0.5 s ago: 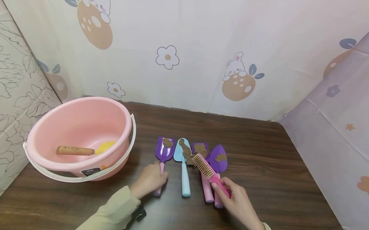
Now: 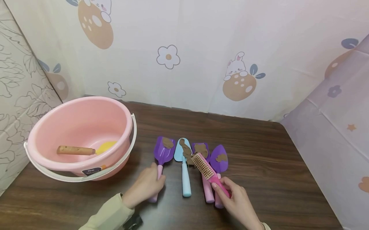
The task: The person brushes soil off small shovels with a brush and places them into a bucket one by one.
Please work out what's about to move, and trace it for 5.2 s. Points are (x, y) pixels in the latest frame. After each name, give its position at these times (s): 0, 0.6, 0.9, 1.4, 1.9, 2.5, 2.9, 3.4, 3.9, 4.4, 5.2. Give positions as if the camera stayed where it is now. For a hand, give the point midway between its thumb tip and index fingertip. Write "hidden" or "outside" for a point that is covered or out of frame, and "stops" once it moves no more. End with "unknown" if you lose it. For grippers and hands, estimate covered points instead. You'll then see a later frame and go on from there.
pink scrub brush: (209, 173) (208, 172) (209, 170) (209, 169) (203, 178) (201, 179) (206, 174) (208, 171) (218, 163) (214, 166) (203, 175)
purple square shovel with pink handle: (160, 165) (168, 174) (171, 176) (175, 180) stops
left hand: (166, 176) (174, 186) (177, 189) (180, 195) stops
right hand: (220, 188) (219, 186) (221, 185) (222, 183) (218, 188) (216, 187) (220, 184) (221, 181) (230, 174) (228, 177) (217, 186)

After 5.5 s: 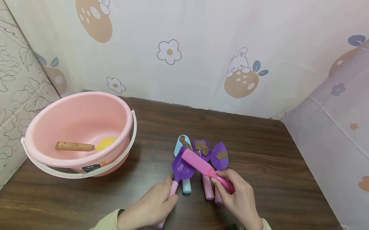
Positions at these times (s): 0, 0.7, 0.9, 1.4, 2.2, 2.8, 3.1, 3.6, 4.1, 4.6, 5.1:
pink scrub brush: (206, 169) (218, 163) (209, 168) (198, 171) (223, 155) (203, 175) (193, 178) (191, 180) (210, 161) (208, 166) (192, 181)
purple square shovel with pink handle: (175, 181) (173, 180) (174, 180) (176, 182) (173, 182) (177, 177) (179, 178) (178, 180) (181, 188) (179, 183) (179, 180)
right hand: (221, 181) (232, 175) (224, 180) (213, 183) (235, 167) (215, 181) (208, 186) (207, 188) (224, 175) (220, 177) (208, 189)

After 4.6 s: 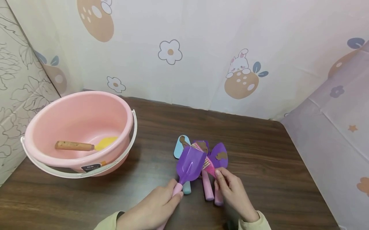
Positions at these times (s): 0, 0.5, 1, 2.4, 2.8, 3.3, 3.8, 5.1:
pink scrub brush: (209, 166) (193, 181) (206, 172) (207, 166) (208, 166) (207, 166) (206, 167) (207, 170)
purple square shovel with pink handle: (180, 183) (180, 180) (179, 186) (163, 175) (143, 160) (109, 141) (94, 131) (90, 129)
left hand: (187, 196) (186, 192) (185, 200) (172, 189) (152, 174) (118, 156) (97, 148) (90, 137)
right hand: (221, 178) (208, 189) (217, 181) (223, 179) (223, 179) (222, 180) stops

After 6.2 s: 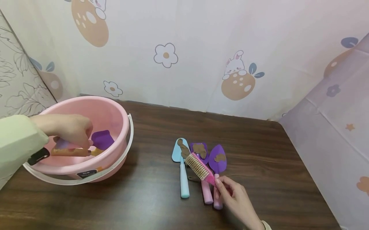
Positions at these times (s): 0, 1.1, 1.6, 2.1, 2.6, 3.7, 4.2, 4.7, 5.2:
purple square shovel with pink handle: (91, 142) hidden (89, 152) stops

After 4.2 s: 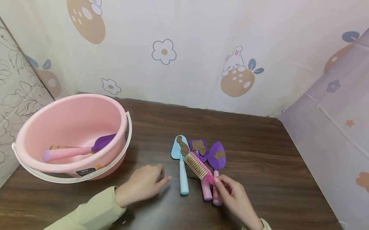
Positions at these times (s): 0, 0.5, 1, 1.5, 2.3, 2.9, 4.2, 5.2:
pink scrub brush: (204, 172) (204, 173) (204, 173) (205, 174) (202, 175) (200, 180) (205, 174) (211, 165)
light blue pointed shovel: (182, 164) (182, 164) (180, 163) (175, 164) (173, 173) (175, 176) stops
left hand: (171, 181) (183, 176) (184, 170) (179, 168) (178, 181) (180, 185) (180, 187) (177, 188)
right hand: (220, 185) (220, 185) (220, 186) (220, 185) (217, 187) (215, 189) (218, 181) (224, 174)

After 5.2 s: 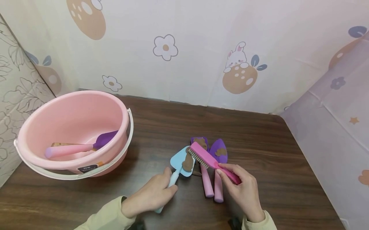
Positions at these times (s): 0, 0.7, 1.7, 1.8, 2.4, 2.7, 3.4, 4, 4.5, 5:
pink scrub brush: (213, 162) (201, 174) (208, 165) (209, 165) (208, 171) (203, 173) (225, 158) (200, 173) (209, 163) (212, 158)
right hand: (226, 172) (214, 183) (222, 175) (222, 175) (222, 180) (217, 183) (239, 168) (215, 182) (222, 173) (224, 167)

